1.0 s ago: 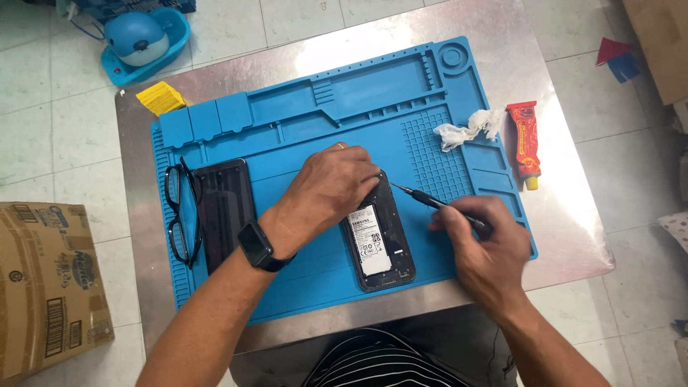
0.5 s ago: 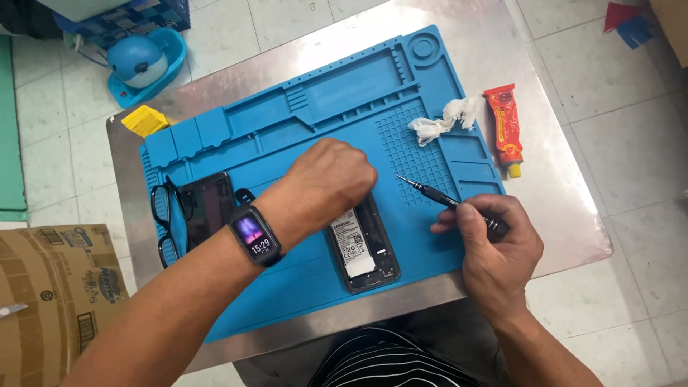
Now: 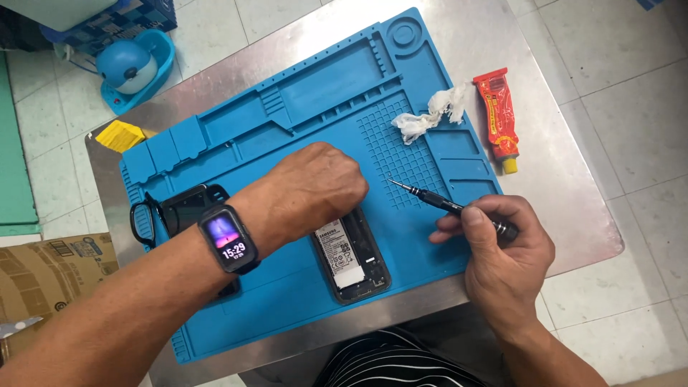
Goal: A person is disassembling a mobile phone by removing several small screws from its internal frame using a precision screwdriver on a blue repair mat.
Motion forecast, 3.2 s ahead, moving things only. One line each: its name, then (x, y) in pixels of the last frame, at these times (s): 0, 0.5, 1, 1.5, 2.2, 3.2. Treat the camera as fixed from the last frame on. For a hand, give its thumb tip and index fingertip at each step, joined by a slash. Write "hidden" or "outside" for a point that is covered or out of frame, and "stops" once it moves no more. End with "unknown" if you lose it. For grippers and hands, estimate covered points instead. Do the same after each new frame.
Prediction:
black precision screwdriver: (451, 207) (451, 206) (451, 208) (455, 218) (473, 195) (384, 168)
left hand: (334, 185)/(325, 206) (334, 179)/(316, 193) (332, 181)/(312, 202) (322, 191)/(329, 189) (299, 181)/(301, 187) (282, 197)/(298, 170)
right hand: (469, 210)/(468, 208) (469, 208)/(468, 209) (465, 211)/(467, 208) (455, 224)/(474, 220) (510, 208)/(511, 211) (376, 150)/(382, 165)

